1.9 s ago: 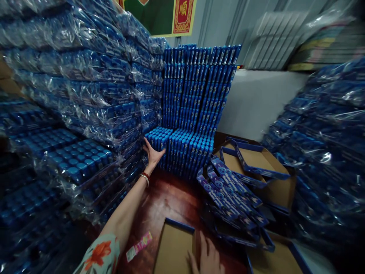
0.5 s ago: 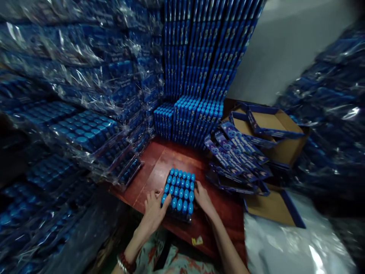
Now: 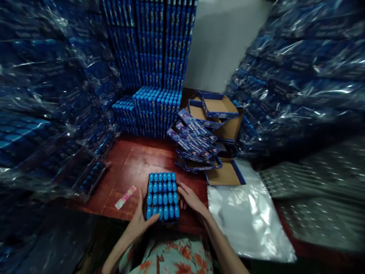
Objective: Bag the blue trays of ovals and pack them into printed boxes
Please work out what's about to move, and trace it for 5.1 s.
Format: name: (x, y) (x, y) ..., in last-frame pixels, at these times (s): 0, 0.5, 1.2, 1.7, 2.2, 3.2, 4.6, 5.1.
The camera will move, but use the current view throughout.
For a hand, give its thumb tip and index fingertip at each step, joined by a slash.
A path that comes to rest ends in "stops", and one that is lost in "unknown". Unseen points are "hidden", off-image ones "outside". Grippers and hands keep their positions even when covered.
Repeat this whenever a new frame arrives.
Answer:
blue printed cardboard box tray: (162, 209) (162, 207) (162, 207) (162, 207) (162, 207) (162, 207) (164, 232) (163, 231)
block of blue oval-capped tubes: (162, 196) (163, 195) (163, 195) (163, 195) (163, 195) (163, 195) (164, 228) (163, 228)
clear plastic bag: hidden (248, 216) (252, 219) (256, 221) (231, 196) (156, 143) (172, 174) (168, 177)
left hand: (157, 212)/(141, 188) (174, 204)/(174, 186) (171, 205)/(179, 191) (223, 201)/(233, 183) (214, 173)/(203, 177) (131, 162)/(134, 165) (148, 192)/(148, 195) (147, 198)/(149, 197)
right hand: (180, 187)/(175, 182) (241, 207)/(243, 203) (235, 200)/(234, 206) (235, 178)/(236, 184) (219, 172)/(218, 177) (172, 159)/(168, 156) (178, 192)/(177, 190) (180, 198)/(180, 197)

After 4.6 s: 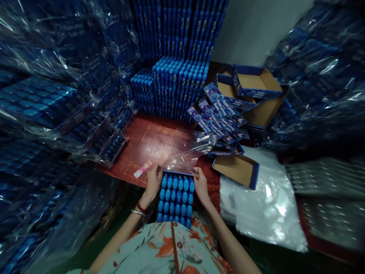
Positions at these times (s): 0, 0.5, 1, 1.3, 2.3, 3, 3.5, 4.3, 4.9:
blue printed cardboard box tray: (176, 202) (175, 201) (175, 201) (175, 201) (175, 201) (175, 175) (175, 180) (180, 165) (178, 166)
block of blue oval-capped tubes: (176, 199) (175, 199) (175, 199) (175, 199) (175, 199) (176, 169) (176, 172) (181, 152) (178, 152)
clear plastic bag: (187, 155) (183, 157) (182, 156) (181, 161) (175, 182) (176, 167) (175, 170) (180, 148) (182, 146)
left hand: (163, 167)/(163, 170) (161, 172)/(163, 172) (162, 172)/(159, 173) (159, 181)/(159, 177) (154, 224)/(152, 225) (157, 194)/(155, 187) (154, 187)/(156, 190) (155, 130)/(157, 128) (158, 125)/(159, 122)
right hand: (191, 171)/(190, 170) (194, 177)/(193, 176) (197, 175)/(197, 178) (197, 186)/(198, 180) (195, 225)/(194, 230) (195, 201)/(195, 190) (191, 195)/(191, 202) (216, 129)/(218, 133) (224, 127)/(234, 121)

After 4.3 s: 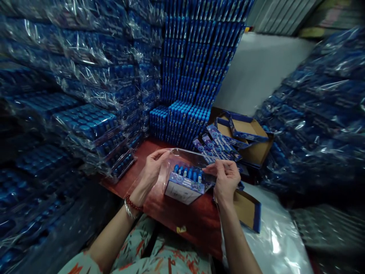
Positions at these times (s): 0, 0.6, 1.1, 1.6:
block of blue oval-capped tubes: (187, 176) (185, 175) (179, 173) (181, 169)
clear plastic bag: (187, 172) (189, 169) (181, 178) (181, 168)
left hand: (169, 154)/(170, 152) (173, 150)/(173, 148) (172, 151)/(175, 150) (164, 146)/(166, 150)
right hand: (217, 160)/(218, 164) (223, 159)/(230, 156) (177, 148)/(174, 145) unknown

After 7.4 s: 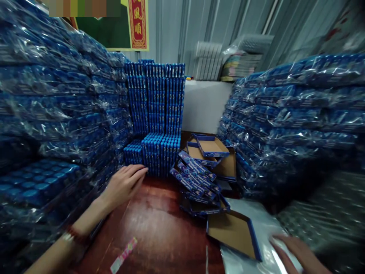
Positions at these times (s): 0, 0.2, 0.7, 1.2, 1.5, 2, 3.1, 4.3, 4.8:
blue printed cardboard box tray: (212, 146) (212, 146) (183, 168) (151, 230) (151, 230) (151, 230) (151, 230) (152, 269) outside
block of blue oval-capped tubes: (152, 144) (152, 144) (152, 144) (152, 144) (153, 143) (152, 144) (146, 216) (154, 249) (166, 255)
clear plastic bag: hidden hidden hidden hidden hidden hidden hidden (264, 273) outside
left hand: (137, 148)/(136, 142) (146, 154)/(145, 147) (135, 143)/(134, 142) (152, 149)/(136, 138) (160, 152)/(140, 142) (159, 153)/(140, 142) (158, 235)/(126, 224) (156, 236)/(143, 213) (166, 240)/(163, 218)
right hand: (259, 217)/(254, 206) (236, 165)/(231, 154) (203, 191)/(194, 192) (156, 199)/(156, 197) (162, 128)/(161, 130) (156, 130)/(159, 132) (141, 187)/(147, 190) outside outside

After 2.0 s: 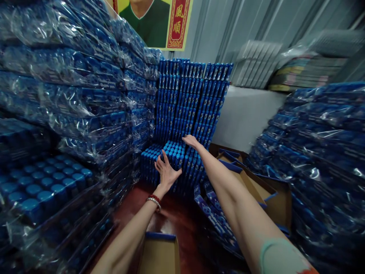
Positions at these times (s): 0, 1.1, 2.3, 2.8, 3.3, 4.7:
blue printed cardboard box tray: (159, 255) (159, 255) outside outside stops
block of blue oval-capped tubes: (174, 155) (157, 254) outside outside stops
left hand: (181, 167)/(162, 151) outside/(132, 268) outside/(153, 248) outside outside outside
right hand: (180, 138)/(183, 141) (156, 210)/(161, 213) outside outside outside outside

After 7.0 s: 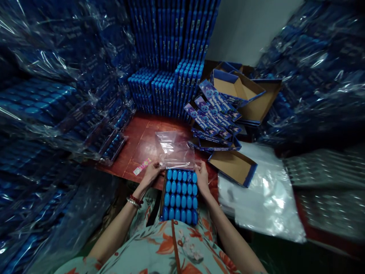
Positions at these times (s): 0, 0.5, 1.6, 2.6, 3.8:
blue printed cardboard box tray: (180, 200) (178, 199) (179, 197) (180, 197) (174, 157)
block of blue oval-capped tubes: (180, 196) (179, 194) (179, 192) (181, 191) (176, 143)
clear plastic bag: (176, 151) (180, 152) (171, 156) (181, 182) (181, 133)
left hand: (167, 165)/(164, 167) (164, 171)/(162, 173) (162, 183)/(162, 181) unknown
right hand: (196, 165)/(195, 162) (197, 172)/(197, 168) (202, 184)/(207, 168) (200, 218)/(195, 211) (214, 114)/(219, 110)

